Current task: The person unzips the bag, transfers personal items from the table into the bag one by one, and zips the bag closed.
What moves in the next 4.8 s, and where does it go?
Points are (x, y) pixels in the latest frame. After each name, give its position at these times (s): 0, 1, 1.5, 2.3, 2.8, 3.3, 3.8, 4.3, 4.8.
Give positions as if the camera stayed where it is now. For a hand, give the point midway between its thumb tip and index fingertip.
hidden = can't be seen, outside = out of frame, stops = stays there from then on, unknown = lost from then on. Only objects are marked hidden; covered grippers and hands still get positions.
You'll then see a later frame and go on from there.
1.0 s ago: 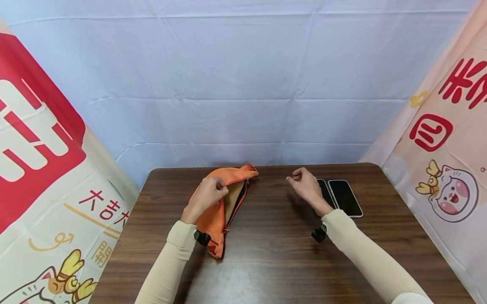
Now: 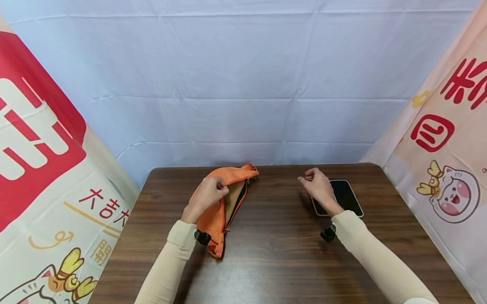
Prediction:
right hand: (308, 176) (316, 178) (320, 179) (323, 180) (325, 183) (324, 187) stops

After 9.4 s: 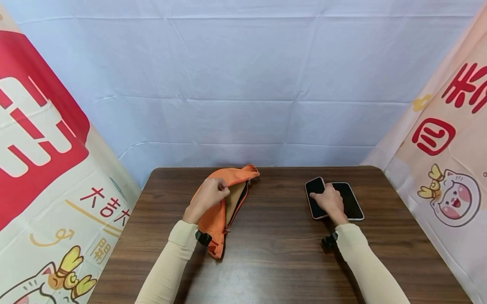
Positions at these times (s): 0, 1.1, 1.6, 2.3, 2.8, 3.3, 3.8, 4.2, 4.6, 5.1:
smartphone in pink case: (318, 198) (317, 197) (317, 198) (316, 197) (315, 196) (314, 197) (312, 196) stops
right hand: (325, 189) (324, 189) (323, 189) (322, 188) (322, 187) (320, 188) (319, 187) (318, 187) stops

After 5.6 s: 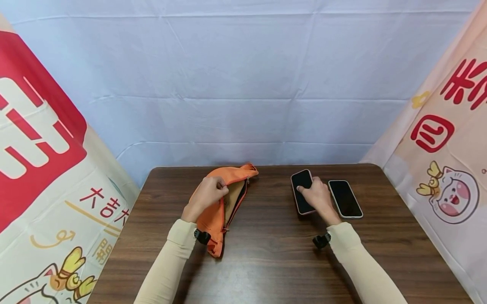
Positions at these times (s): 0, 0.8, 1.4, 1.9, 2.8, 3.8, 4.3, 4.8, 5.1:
smartphone in pink case: (304, 192) (302, 191) (299, 190) (296, 190) (293, 191) (289, 191) (286, 191) stops
right hand: (310, 184) (307, 182) (305, 181) (303, 181) (299, 181) (295, 181) (292, 182) stops

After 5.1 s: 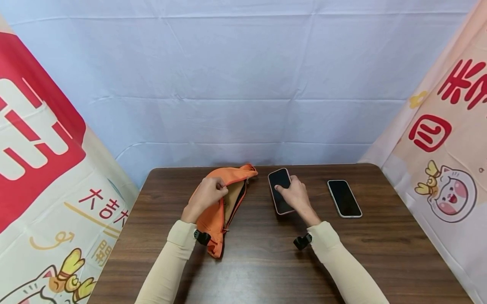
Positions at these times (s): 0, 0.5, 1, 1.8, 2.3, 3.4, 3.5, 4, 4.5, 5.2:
smartphone in pink case: (282, 192) (281, 192) (277, 192) (272, 192) (269, 193) (264, 194) (263, 194) (260, 194) (256, 196) (250, 199)
right hand: (288, 182) (286, 182) (283, 183) (278, 183) (274, 184) (270, 185) (269, 185) (265, 186) (261, 187) (255, 190)

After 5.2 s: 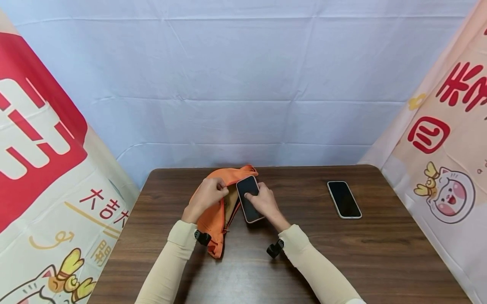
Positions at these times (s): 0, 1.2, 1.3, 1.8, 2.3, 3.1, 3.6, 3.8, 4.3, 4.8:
smartphone in pink case: (250, 199) (243, 203) (243, 203) (239, 203) (236, 202) (233, 201) (232, 200) stops
right hand: (255, 190) (249, 194) (248, 194) (247, 195) (245, 195) (242, 194) (241, 193) (241, 192) (239, 192) (237, 193)

